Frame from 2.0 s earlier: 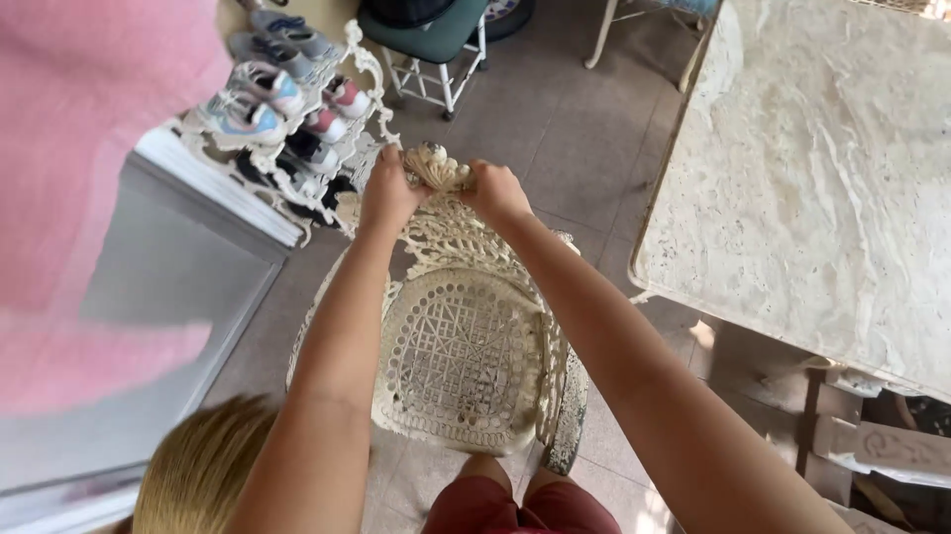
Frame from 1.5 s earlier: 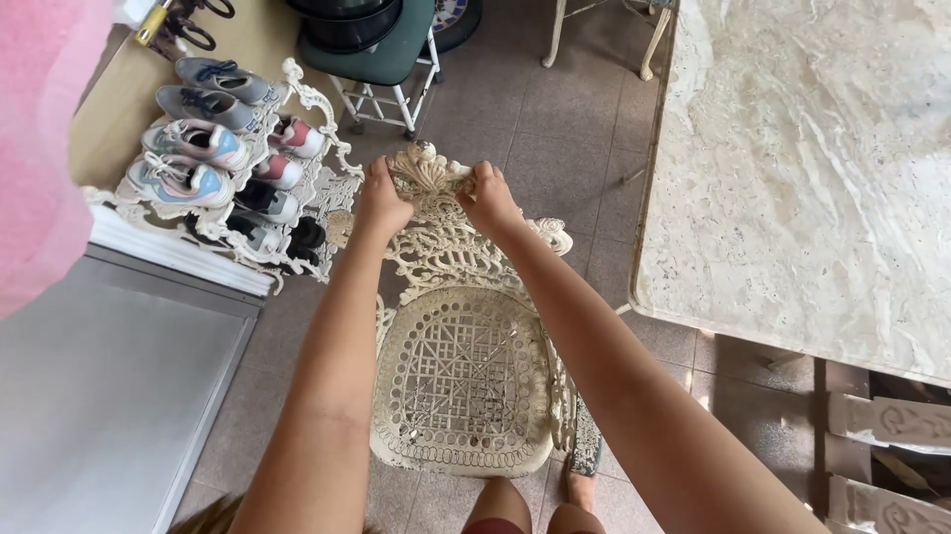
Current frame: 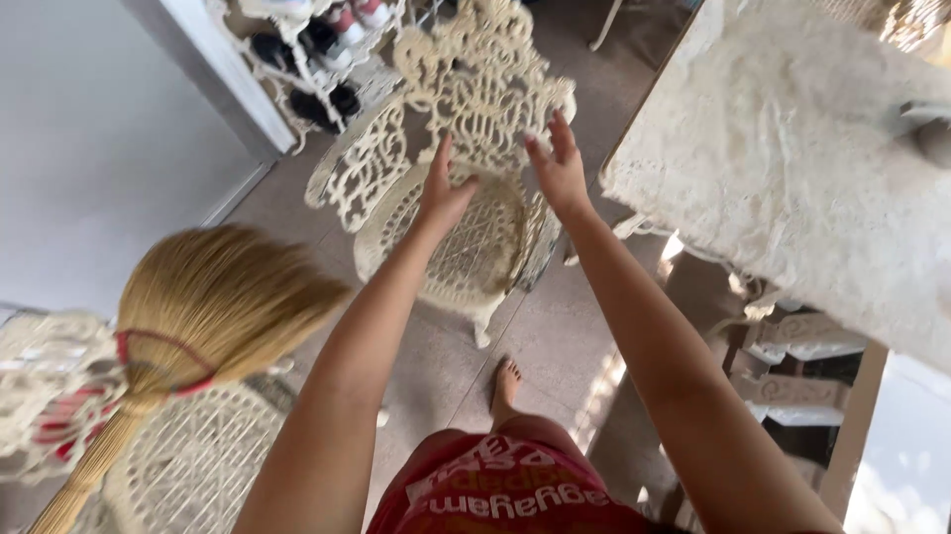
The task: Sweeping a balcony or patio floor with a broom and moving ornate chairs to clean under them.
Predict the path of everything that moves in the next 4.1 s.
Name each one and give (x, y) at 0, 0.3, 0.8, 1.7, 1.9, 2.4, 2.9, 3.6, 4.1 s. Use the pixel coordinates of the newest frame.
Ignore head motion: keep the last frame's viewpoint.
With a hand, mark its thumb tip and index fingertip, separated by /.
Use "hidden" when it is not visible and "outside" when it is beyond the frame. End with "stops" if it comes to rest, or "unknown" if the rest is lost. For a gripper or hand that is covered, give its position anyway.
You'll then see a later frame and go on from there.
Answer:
straw broom with red binding: (152, 386) (152, 386) (152, 386) (152, 386) (159, 395) (183, 391) (226, 371) (491, 483) (613, 516)
left hand: (480, 177)/(449, 134) (388, 264)/(356, 219) (331, 377)/(292, 341) (152, 481)/(120, 445) (89, 492)/(60, 452) (83, 529)/(73, 513) (117, 512)/(113, 513) outside outside
right hand: (527, 140)/(556, 112) (439, 235)/(470, 202) (361, 380)/(399, 330) (208, 497)/(264, 447) (137, 488)/(199, 444) (72, 517)/(142, 475) outside/(177, 496) outside outside

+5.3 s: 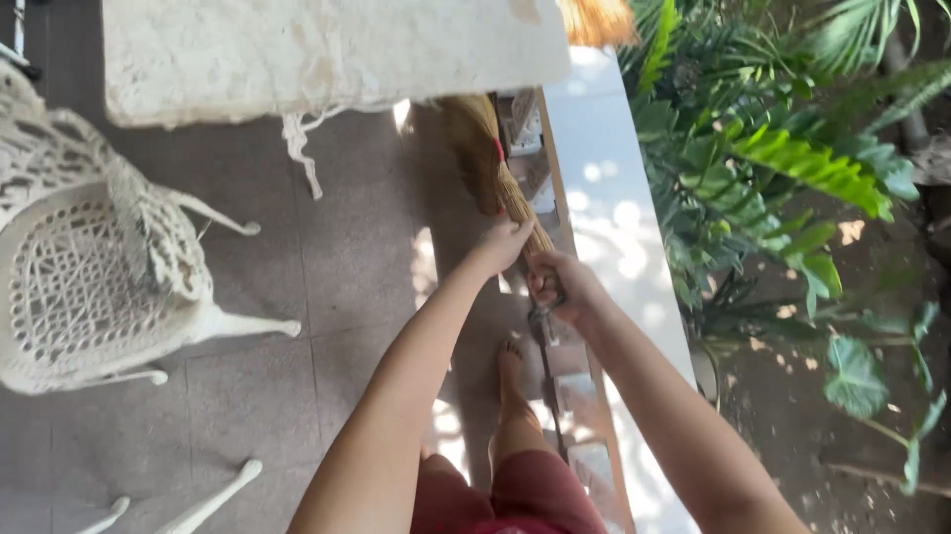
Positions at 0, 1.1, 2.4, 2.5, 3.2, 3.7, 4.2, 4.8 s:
straw broom with red binding: (502, 181) (500, 145) (499, 303) (461, 322) (452, 336) (256, 499) (247, 515) outside
left hand: (527, 221)/(523, 229) (492, 217)/(476, 201) (515, 342)/(520, 350) (490, 359)/(493, 366) (479, 389)/(485, 393) (333, 497)/(340, 493) outside outside
right hand: (534, 252)/(535, 260) (515, 202)/(516, 190) (503, 340)/(497, 351) (480, 356)/(467, 366) (469, 386)/(474, 367) (336, 504)/(326, 524) outside outside

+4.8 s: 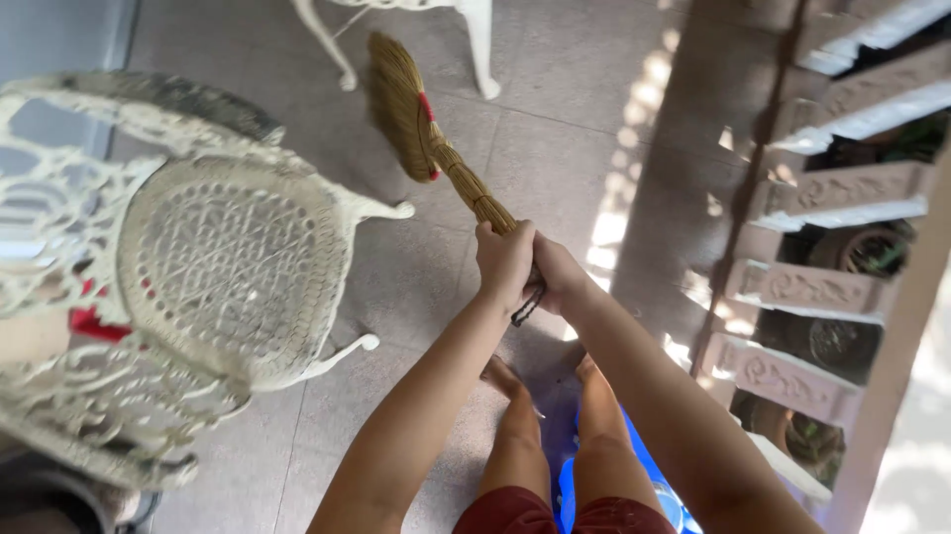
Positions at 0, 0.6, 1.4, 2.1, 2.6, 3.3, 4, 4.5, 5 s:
straw broom with red binding: (444, 154) (834, 274) (853, 316) (474, 254) (656, 349) (666, 386) (639, 482) (424, 449) outside
left hand: (527, 226)/(496, 223) (801, 332)/(809, 339) (832, 386)/(832, 391) (497, 338)/(490, 339) (621, 431)/(623, 434) (642, 458)/(628, 454) (594, 528)/(598, 530) (430, 522)/(422, 517) outside
right hand: (525, 235)/(506, 249) (775, 329)/(776, 307) (802, 381)/(803, 356) (493, 332)/(476, 339) (602, 419)/(606, 396) (628, 444)/(608, 441) (581, 518)/(586, 501) (423, 508)/(408, 514) outside

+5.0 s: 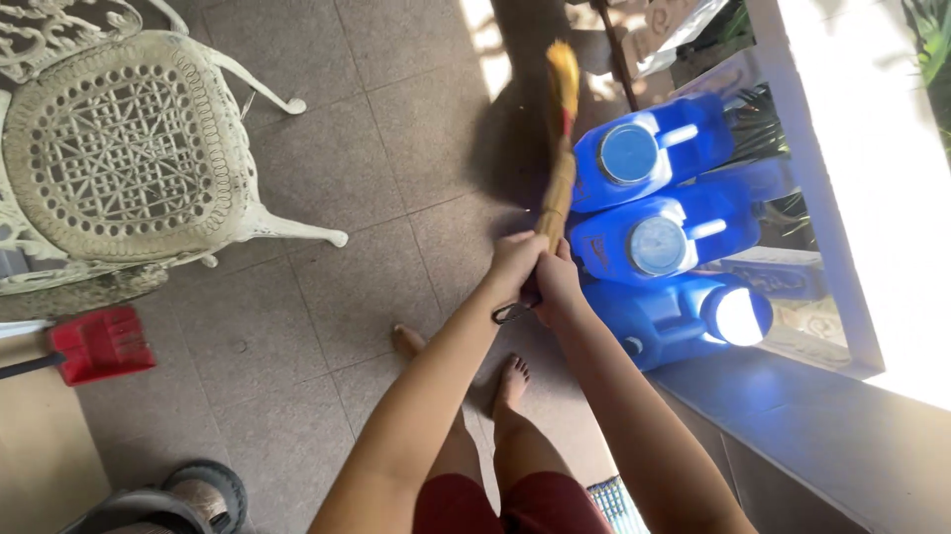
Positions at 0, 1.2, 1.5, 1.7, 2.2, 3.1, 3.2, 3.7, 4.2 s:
straw broom with red binding: (563, 160) (440, 111) outside outside outside outside outside outside outside
left hand: (545, 241)/(555, 242) (520, 176)/(529, 201) (483, 6)/(492, 44) outside outside outside outside outside outside
right hand: (537, 249)/(539, 227) (519, 181)/(505, 206) (479, 19)/(466, 44) outside outside outside outside outside outside

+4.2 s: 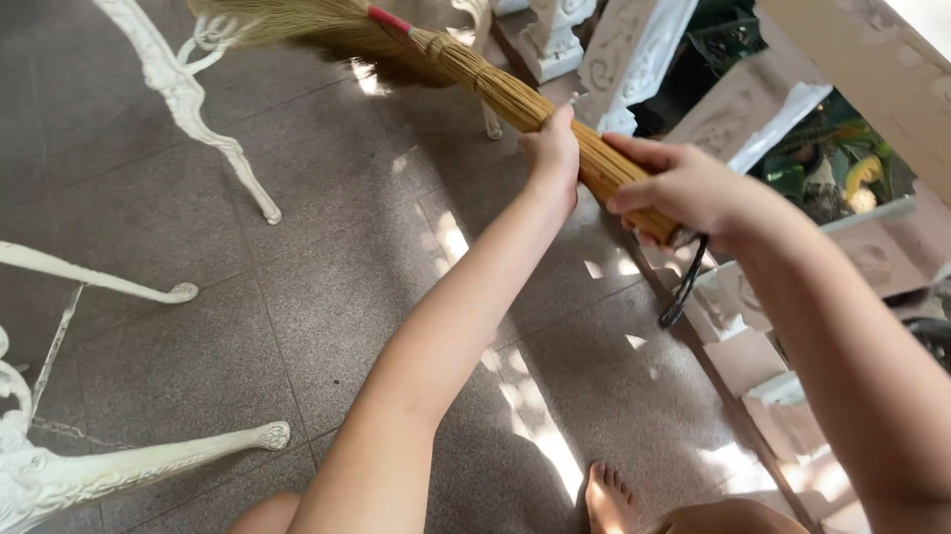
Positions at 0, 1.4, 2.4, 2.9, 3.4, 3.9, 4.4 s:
straw broom with red binding: (446, 56) (420, 61) (343, 107) (396, 49) (389, 90) (469, 58) (320, 88)
left hand: (569, 105)/(556, 124) (375, 151)/(371, 152) (359, 182)/(352, 169) (382, 151)/(375, 137) (419, 177)/(416, 164) (437, 174)/(432, 164) (403, 184)/(402, 179)
right hand: (615, 205)/(599, 134) (423, 144)/(426, 115) (422, 175)/(407, 136) (427, 93)/(432, 63) (487, 174)/(489, 145) (455, 153)/(469, 129) (441, 151)/(434, 127)

